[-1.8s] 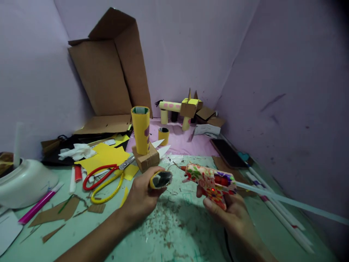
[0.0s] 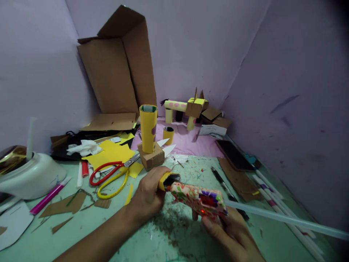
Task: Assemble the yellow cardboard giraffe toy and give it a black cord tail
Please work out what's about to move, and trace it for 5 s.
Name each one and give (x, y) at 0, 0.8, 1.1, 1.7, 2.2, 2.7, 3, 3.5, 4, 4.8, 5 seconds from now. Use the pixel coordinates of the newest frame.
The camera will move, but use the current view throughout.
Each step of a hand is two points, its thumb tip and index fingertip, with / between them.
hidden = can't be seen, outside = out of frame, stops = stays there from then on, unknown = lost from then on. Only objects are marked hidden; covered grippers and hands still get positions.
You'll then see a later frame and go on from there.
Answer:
floral hot glue gun: (203, 200) (215, 192) (202, 188) (225, 163) (184, 160) (188, 164) stops
yellow tube with pink spot: (168, 180) (168, 181) (166, 183) (166, 177) (162, 177) (161, 174) (170, 176) (171, 179) (176, 176) stops
cardboard giraffe head with spotted yellow body: (149, 141) (149, 141) (149, 141) (149, 141) (149, 141) (149, 141) (149, 141) (149, 141) (149, 141) (136, 131) (141, 130)
left hand: (167, 184)/(174, 176) (165, 187)/(171, 174) (163, 188)/(172, 175) (171, 187)/(171, 173) (171, 187)/(167, 172) (172, 180)/(165, 168) (175, 184)/(173, 167) (172, 187)/(178, 173) (152, 156)/(139, 133) (138, 141)/(139, 135) (130, 131)/(138, 124)
right hand: (203, 215)/(192, 207) (213, 205)/(204, 205) (203, 202)/(198, 211) (226, 173)/(217, 185) (182, 166)/(188, 174) (164, 204)/(170, 165) (165, 189)/(164, 171) (165, 193)/(163, 174) (170, 184)/(171, 175) (169, 188)/(171, 181) (169, 189)/(171, 183)

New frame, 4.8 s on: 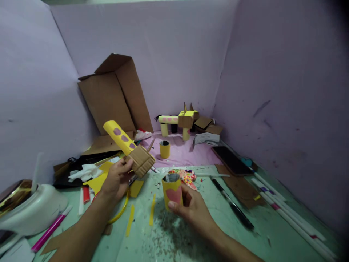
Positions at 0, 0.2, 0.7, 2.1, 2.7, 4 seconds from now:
yellow tube with pink spot: (172, 192) (172, 193) (177, 190) (191, 181) (189, 185) (183, 191)
cardboard giraffe head with spotted yellow body: (133, 151) (137, 150) (143, 154) (154, 157) (148, 163) (152, 152)
left hand: (135, 160)/(136, 155) (126, 152)/(134, 145) (136, 158)/(140, 147) (153, 179)/(154, 161) (163, 175)/(161, 161) (137, 159)/(156, 160)
right hand: (168, 204)/(170, 196) (167, 206)/(169, 199) (174, 204)/(173, 192) (195, 187)/(187, 175) (191, 197)/(180, 180) (182, 205)/(180, 195)

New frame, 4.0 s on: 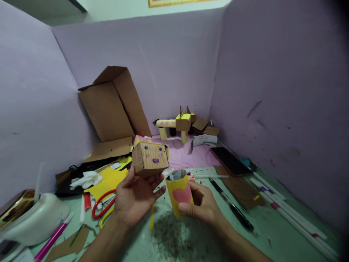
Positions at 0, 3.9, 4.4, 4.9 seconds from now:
yellow tube with pink spot: (180, 194) (170, 204) (167, 208) (176, 199)
cardboard giraffe head with spotted yellow body: (149, 156) (135, 173) (132, 170) (127, 166)
left hand: (135, 164)/(154, 164) (138, 161)/(142, 155) unknown
right hand: (178, 208)/(177, 198) (173, 209)/(160, 198) (165, 222)/(166, 199) (175, 209)/(173, 194)

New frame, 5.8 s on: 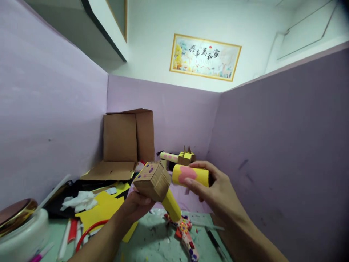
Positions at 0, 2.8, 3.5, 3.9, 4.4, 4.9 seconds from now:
yellow tube with pink spot: (191, 177) (188, 208) (185, 180) (186, 185) (188, 189) (188, 190)
cardboard giraffe head with spotted yellow body: (155, 184) (160, 191) (156, 181) (157, 184) stops
left hand: (149, 202)/(156, 176) (157, 200)/(165, 183) (155, 185)/(163, 173) (158, 189)/(164, 177) (158, 193)/(163, 178) (158, 193)/(164, 175)
right hand: (183, 181)/(188, 169) (181, 213)/(182, 195) (178, 183)/(181, 173) (178, 188)/(182, 178) (180, 192)/(183, 180) (180, 193)/(183, 182)

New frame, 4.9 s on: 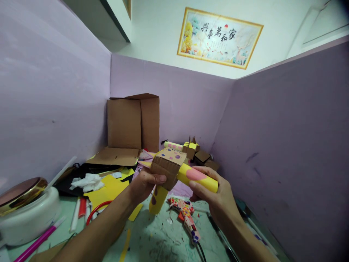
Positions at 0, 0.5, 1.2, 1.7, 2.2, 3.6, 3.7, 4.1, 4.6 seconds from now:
yellow tube with pink spot: (197, 179) (197, 179) (198, 181) (198, 182) (198, 184) (197, 186) stops
right hand: (189, 181)/(191, 171) (189, 183)/(190, 172) (190, 185)/(192, 172) (189, 186)/(192, 174) (189, 185)/(192, 177) (188, 190)/(193, 176) (188, 191)/(193, 177) (187, 193)/(194, 180) (187, 189)/(194, 181)

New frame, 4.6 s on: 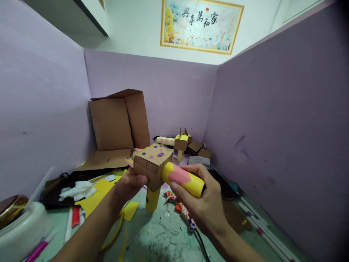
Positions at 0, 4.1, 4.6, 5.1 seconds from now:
yellow tube with pink spot: (183, 180) (165, 212) (164, 213) (178, 198)
cardboard giraffe head with spotted yellow body: (153, 170) (131, 179) (149, 173) (169, 166)
left hand: (146, 180)/(157, 157) (132, 156)/(144, 157) unknown
right hand: (173, 183)/(180, 173) (160, 238)/(161, 221) (159, 240)/(161, 223) (171, 217)/(171, 203)

